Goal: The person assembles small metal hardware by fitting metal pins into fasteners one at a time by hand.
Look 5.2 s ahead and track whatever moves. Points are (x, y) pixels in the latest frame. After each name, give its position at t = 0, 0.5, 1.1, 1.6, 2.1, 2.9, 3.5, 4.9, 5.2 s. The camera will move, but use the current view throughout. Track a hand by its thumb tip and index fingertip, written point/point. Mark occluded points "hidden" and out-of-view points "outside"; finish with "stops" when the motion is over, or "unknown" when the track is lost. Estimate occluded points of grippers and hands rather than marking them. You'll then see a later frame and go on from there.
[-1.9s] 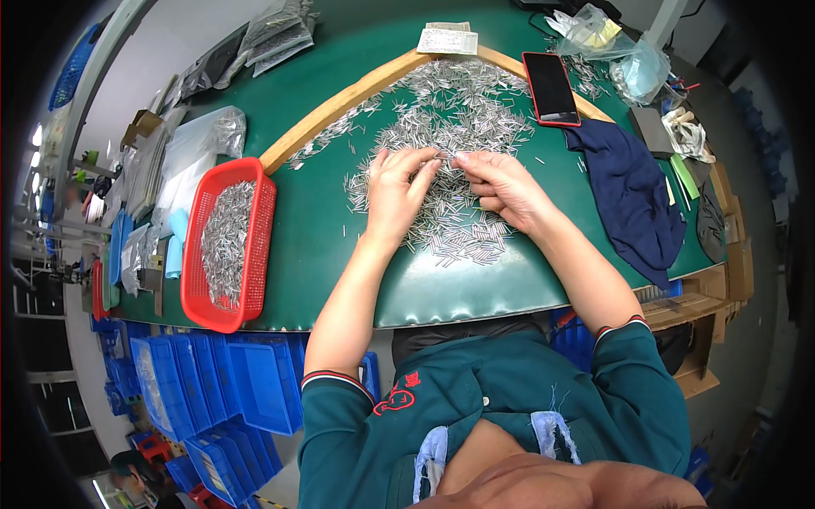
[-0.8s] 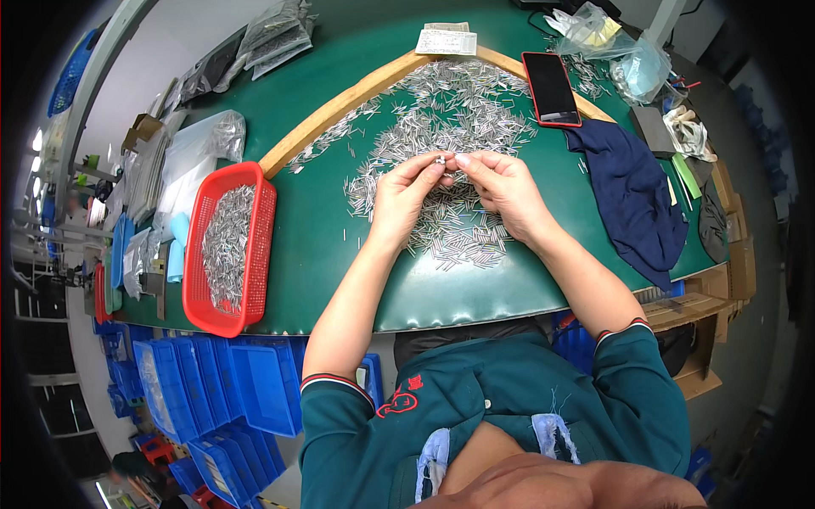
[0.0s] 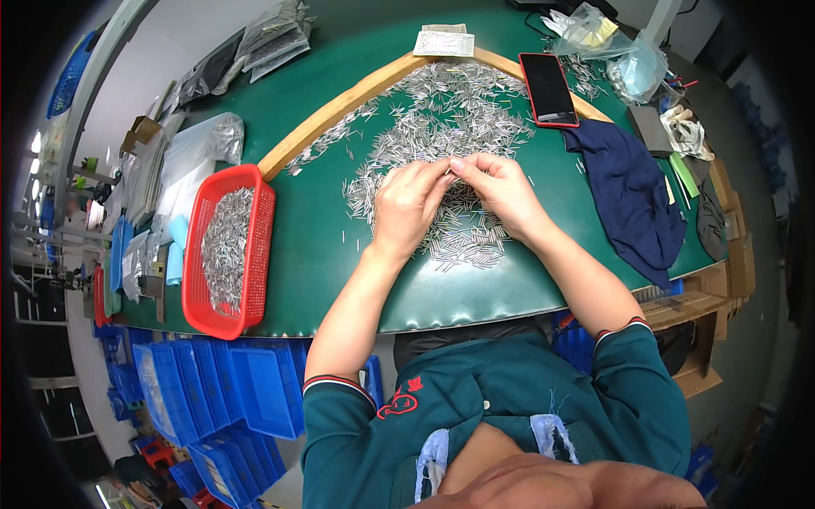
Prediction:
left hand: (445, 178)/(448, 161) (452, 183)/(449, 162) (453, 185)/(447, 163) (429, 204)/(415, 174) (426, 173)/(428, 164) (438, 173)/(440, 161) (439, 174)/(445, 163) (420, 179)/(418, 174) (423, 173)/(423, 166)
right hand: (457, 163)/(451, 173) (462, 160)/(462, 173) (461, 160)/(455, 172) (464, 155)/(466, 166) (488, 138)/(483, 161) (455, 166)/(448, 178) (457, 161)/(447, 167) (476, 144)/(470, 153) (444, 163)/(444, 179)

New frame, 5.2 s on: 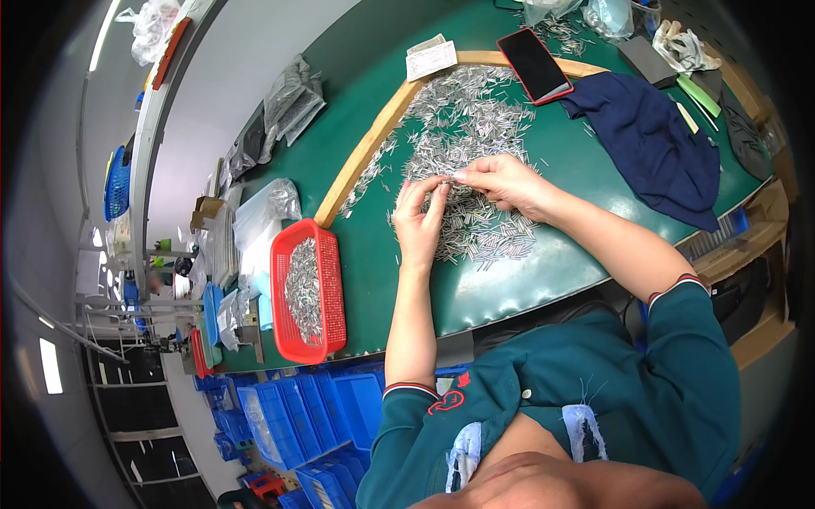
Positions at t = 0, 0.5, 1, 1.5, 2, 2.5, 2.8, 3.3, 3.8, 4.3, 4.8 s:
left hand: (446, 188)/(445, 182) (449, 185)/(450, 178) (448, 189)/(447, 176) (443, 189)/(442, 176) (445, 187)/(436, 168) (462, 215)/(442, 186) (453, 202)/(451, 193) (440, 187)/(444, 178) (458, 191)/(455, 176) (461, 194)/(442, 169) (450, 193)/(449, 189)
right hand: (458, 174)/(465, 187) (457, 180)/(454, 181) (458, 191)/(456, 189) (469, 167)/(471, 180) (461, 172)/(465, 187) (473, 155)/(473, 169) (473, 152)/(475, 165) (470, 159)/(470, 174) (460, 179)/(461, 189) (470, 164)/(469, 178) (473, 158)/(474, 171)

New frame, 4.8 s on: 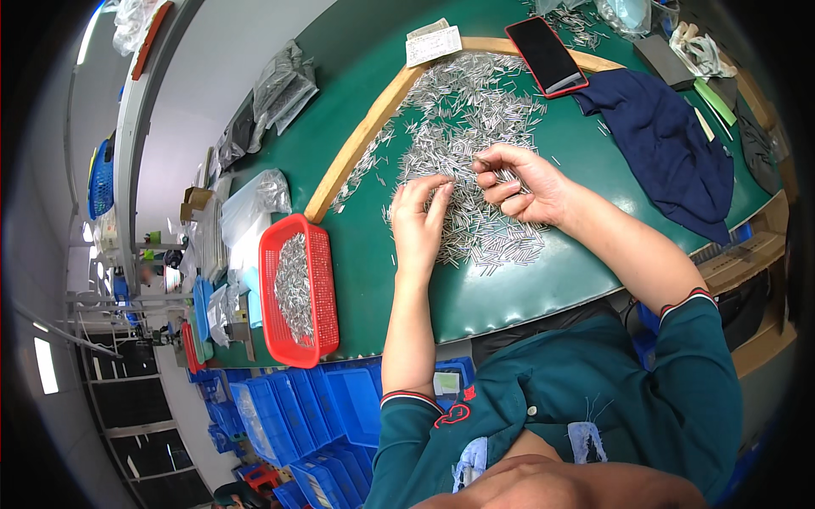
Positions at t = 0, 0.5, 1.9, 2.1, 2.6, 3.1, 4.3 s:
left hand: (451, 189)/(451, 185) (451, 186)/(453, 174) (459, 185)/(458, 163) (452, 182)/(455, 162) (461, 188)/(458, 163) (452, 203)/(440, 178) (458, 188)/(457, 172)
right hand: (479, 153)/(479, 166) (465, 178)/(464, 186) (465, 172)/(461, 179) (466, 172)/(457, 179) (464, 182)/(462, 184) (476, 152)/(472, 168) (465, 177)/(463, 185)

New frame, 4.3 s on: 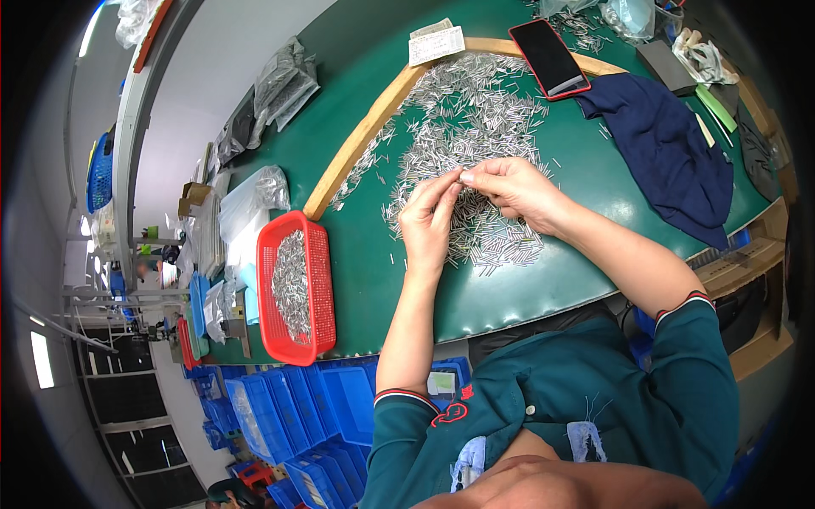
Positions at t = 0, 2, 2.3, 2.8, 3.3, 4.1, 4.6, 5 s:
small metal pin fastener: hidden (453, 180) (457, 182) (460, 182) (456, 181) (456, 181) (469, 178) hidden
left hand: (458, 188)/(457, 173) (448, 187)/(448, 181) (458, 189)/(456, 180) (458, 188)/(456, 176) (452, 185)/(450, 167) (453, 188)/(438, 158) (461, 190)/(444, 156) (471, 205)/(464, 192)
right hand: (465, 177)/(463, 186) (469, 169)/(469, 183) (462, 180)/(461, 191) (465, 180)/(461, 186) (466, 181)/(461, 190) (467, 186)/(461, 182) (474, 170)/(471, 185) (480, 158)/(472, 170)

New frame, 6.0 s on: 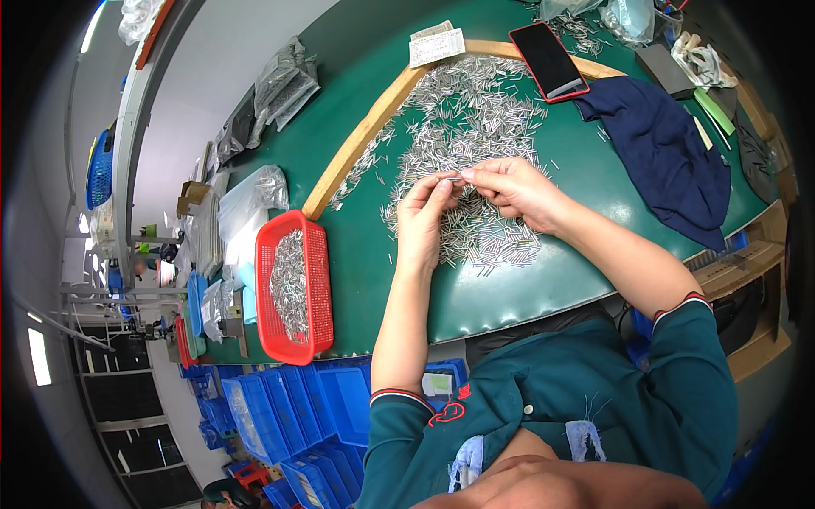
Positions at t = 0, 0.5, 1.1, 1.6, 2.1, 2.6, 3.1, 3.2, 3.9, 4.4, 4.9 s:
left hand: (447, 182)/(452, 173) (439, 182)/(446, 176) (450, 186)/(451, 169) (462, 189)/(461, 169) (448, 209)/(433, 186) (446, 187)/(446, 183) (454, 186)/(453, 179) (455, 187)/(455, 176) (450, 184)/(440, 159) (456, 187)/(440, 157) (455, 185)/(432, 152)
right hand: (466, 172)/(465, 187) (462, 175)/(454, 185) (477, 162)/(476, 175) (462, 177)/(460, 185) (477, 160)/(471, 173) (486, 143)/(478, 164) (465, 178)/(462, 185) (466, 178)/(462, 181) stops

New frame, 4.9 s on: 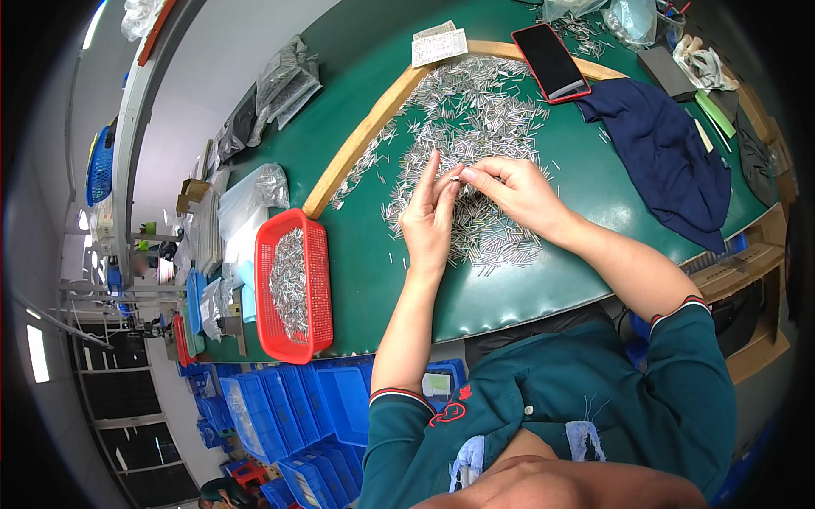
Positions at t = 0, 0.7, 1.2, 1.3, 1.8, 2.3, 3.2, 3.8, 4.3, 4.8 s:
left hand: (456, 185)/(433, 152) (465, 186)/(432, 149) (464, 203)/(460, 191) (459, 198)/(458, 189) (444, 182)/(448, 175) (455, 189)/(452, 179) (450, 198)/(445, 190) (446, 185)/(444, 177) (465, 191)/(461, 167) (457, 190)/(436, 157)
right hand: (469, 176)/(463, 176) (475, 167)/(470, 175) (478, 161)/(470, 173) (477, 159)/(470, 172) (478, 156)/(481, 178) (462, 180)/(461, 186) (476, 160)/(470, 176) (468, 168)/(471, 186) (467, 177)/(470, 187) (473, 164)/(479, 181)

